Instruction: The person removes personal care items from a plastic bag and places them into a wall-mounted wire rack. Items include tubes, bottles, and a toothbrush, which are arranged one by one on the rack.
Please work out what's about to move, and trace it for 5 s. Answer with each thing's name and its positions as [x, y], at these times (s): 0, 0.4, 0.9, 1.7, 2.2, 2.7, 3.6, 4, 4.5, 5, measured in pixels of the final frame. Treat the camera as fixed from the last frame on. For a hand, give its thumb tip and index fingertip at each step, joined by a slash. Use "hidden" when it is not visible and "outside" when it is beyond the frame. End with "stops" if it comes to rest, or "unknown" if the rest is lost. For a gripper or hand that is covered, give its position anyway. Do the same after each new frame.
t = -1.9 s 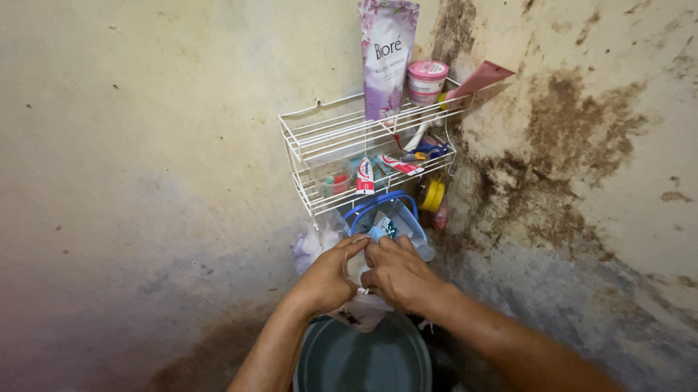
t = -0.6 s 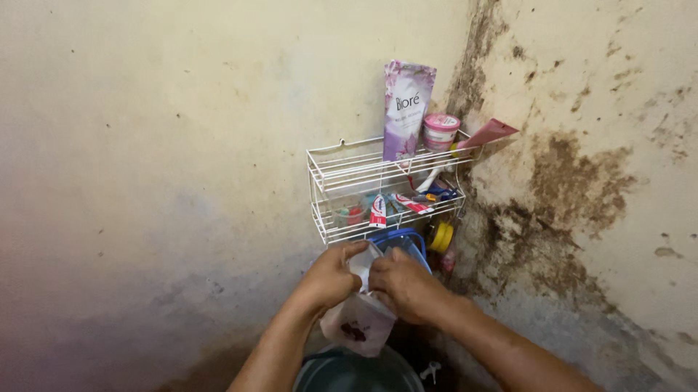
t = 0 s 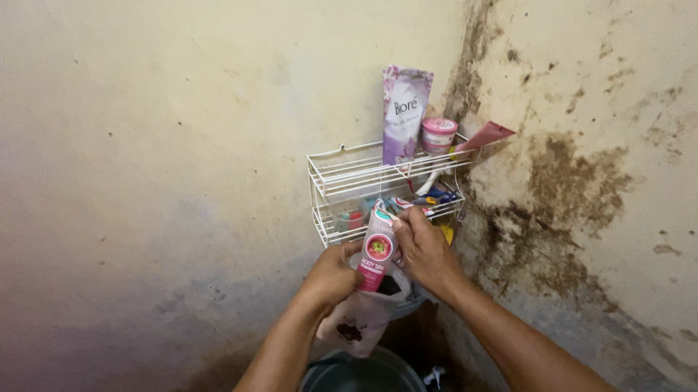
translucent plastic drawstring bag with bear print: [359, 320] [364, 311] [351, 302] [351, 313] [361, 312] [359, 307] [358, 318] [367, 313] [398, 302] [384, 298]
pink body spa tube: [377, 249] [376, 228] [351, 122] [385, 135] stops
purple toothbrush with head cap: hidden hidden hidden hidden hidden hidden hidden [383, 238] [458, 113] [431, 135]
left hand: [362, 282]/[373, 246] [356, 278]/[367, 246] [344, 278]/[351, 240] [335, 296]/[344, 257] [344, 297]/[353, 262] [347, 285]/[353, 245] [350, 296]/[358, 245] [359, 288]/[363, 243] [383, 283]/[389, 239] [371, 285]/[373, 240]
right hand: [394, 223]/[397, 226] [399, 191]/[402, 195] [366, 83]/[374, 87] [390, 109]/[401, 108] [392, 115]/[408, 107] [403, 117]/[416, 110] [367, 292]/[365, 285] [398, 214]/[401, 199] [476, 88]/[482, 77] [429, 130]/[433, 118]

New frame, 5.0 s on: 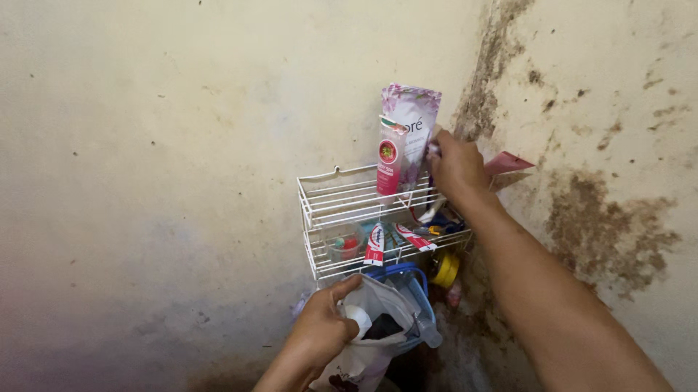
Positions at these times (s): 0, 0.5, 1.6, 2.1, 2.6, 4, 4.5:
translucent plastic drawstring bag with bear print: [366, 348] [357, 351] [322, 363] [313, 347] [311, 348] [301, 356] [300, 352]
purple toothbrush with head cap: [432, 163] hidden [410, 194] stops
white Clear shampoo bottle: [358, 320] [358, 320] [309, 301] [316, 242] [322, 159] [314, 166] [308, 174]
left hand: [353, 333]/[360, 279] [345, 343]/[352, 275] [318, 335]/[328, 276] [305, 323]/[319, 264] [300, 329]/[311, 272] [288, 339]/[302, 280] [292, 332]/[298, 270]
right hand: [432, 156]/[437, 143] [412, 185]/[416, 180] [335, 277]/[344, 245] [353, 193]/[364, 173] [350, 124]/[365, 107] [310, 185]/[337, 154] [319, 187]/[341, 172]

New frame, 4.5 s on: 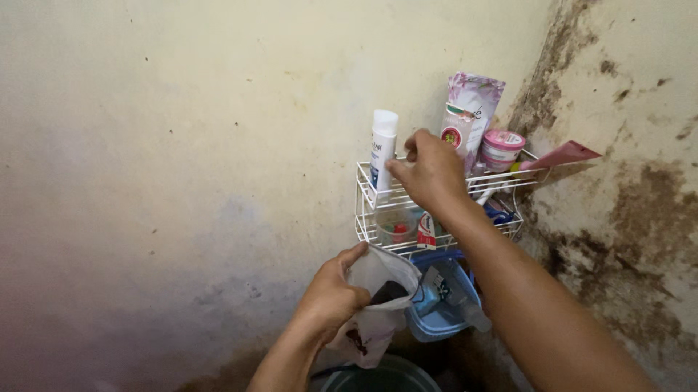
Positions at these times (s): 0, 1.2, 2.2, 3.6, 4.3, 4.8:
translucent plastic drawstring bag with bear print: [371, 319] [373, 310] [390, 306] [376, 276] [376, 283] [385, 297]
black shampoo bottle: [388, 293] [392, 237] [421, 191] [391, 132] [366, 132] [366, 132]
left hand: [365, 300]/[364, 244] [374, 283]/[370, 231] [393, 259]/[399, 222] [374, 244]/[371, 198] [373, 252]/[371, 205] [370, 295]/[373, 218]
right hand: [388, 166]/[408, 152] [398, 207]/[408, 190] [395, 186]/[420, 171] [390, 159]/[381, 140] [401, 164]/[395, 152] [397, 257]/[382, 255]

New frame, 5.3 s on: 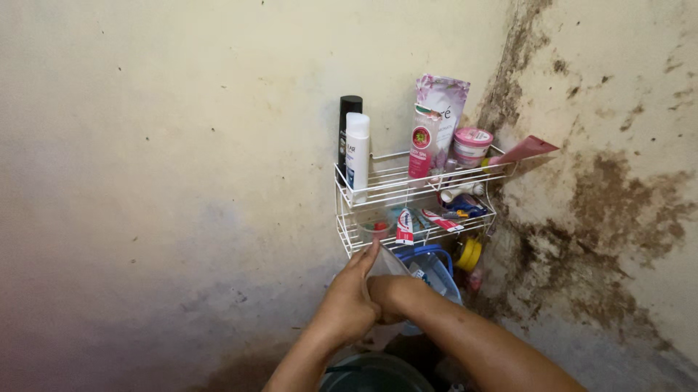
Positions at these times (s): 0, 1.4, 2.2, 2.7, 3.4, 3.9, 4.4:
translucent plastic drawstring bag with bear print: [384, 324] [372, 290] [393, 276] [398, 276] [393, 279] [392, 288] [415, 271]
white face wash tube: hidden [392, 202] [389, 127] [378, 124] [380, 120] [372, 121] [372, 121]
left hand: [374, 306]/[374, 235] [375, 263]/[372, 209] [383, 258]/[382, 210] [388, 263]/[384, 215] [386, 256]/[387, 204] [383, 257]/[384, 214] [403, 283]/[410, 233]
right hand: [380, 315]/[373, 308] [405, 179]/[408, 181] [398, 112]/[406, 115] [381, 124]/[391, 119] [387, 129]/[400, 117] [396, 235]/[398, 243] [405, 312]/[403, 311]

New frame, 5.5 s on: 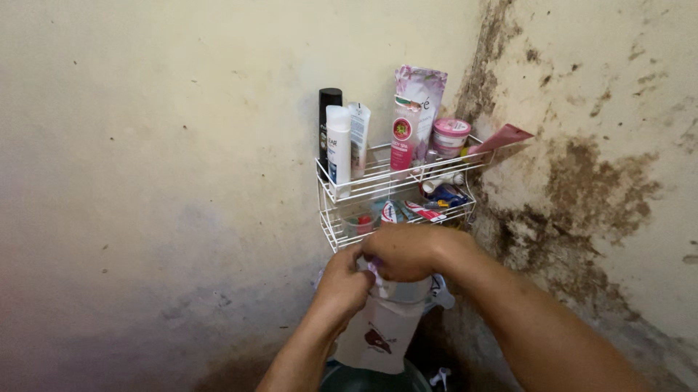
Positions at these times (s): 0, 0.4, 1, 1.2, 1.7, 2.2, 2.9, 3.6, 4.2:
translucent plastic drawstring bag with bear print: [381, 322] [381, 313] [382, 295] [380, 292] [379, 297] [378, 273] [384, 292] [389, 286] [388, 284]
small purple Biore bottle: [376, 272] [389, 215] [378, 130] [371, 141] [367, 155] stops
left hand: [370, 277]/[380, 252] [367, 279]/[369, 236] [362, 276]/[362, 233] [359, 273]/[355, 234] [356, 280]/[353, 238] [349, 278]/[364, 225] [345, 299]/[354, 258] [368, 278]/[369, 277] [356, 264]/[367, 271]
right hand: [382, 272]/[367, 265] [396, 191]/[398, 172] [379, 111]/[382, 87] [367, 124]/[369, 102] [362, 138]/[366, 118] [376, 164]/[383, 149] [405, 265]/[383, 255] [492, 223]/[426, 233] [414, 278]/[402, 280]

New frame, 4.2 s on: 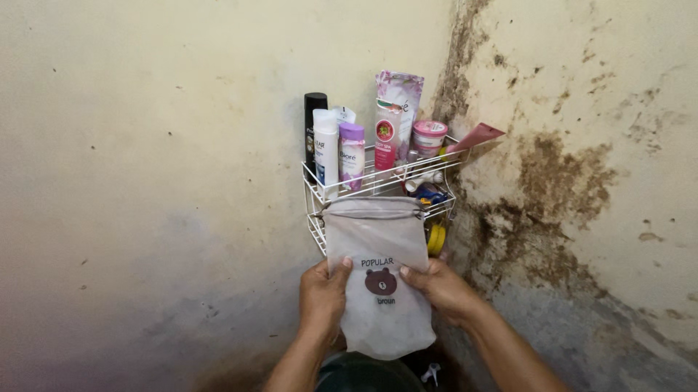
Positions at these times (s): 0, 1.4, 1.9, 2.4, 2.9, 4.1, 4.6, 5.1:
translucent plastic drawstring bag with bear print: [378, 277] [412, 304] [412, 276] [416, 291] [406, 287] [375, 265] [348, 248] [333, 219]
left hand: [348, 257]/[358, 264] [382, 289]/[389, 245] [418, 280]/[407, 261] [388, 290]/[396, 267] [393, 287]/[382, 254] [364, 252]/[365, 251] [345, 249]/[332, 230] [305, 223]/[294, 208]
right hand: [402, 270]/[391, 273] [438, 281]/[416, 248] [424, 275]/[415, 272] [431, 280]/[422, 279] [448, 281]/[424, 263] [372, 254]/[366, 256] [357, 252]/[355, 244] [340, 224]/[335, 210]

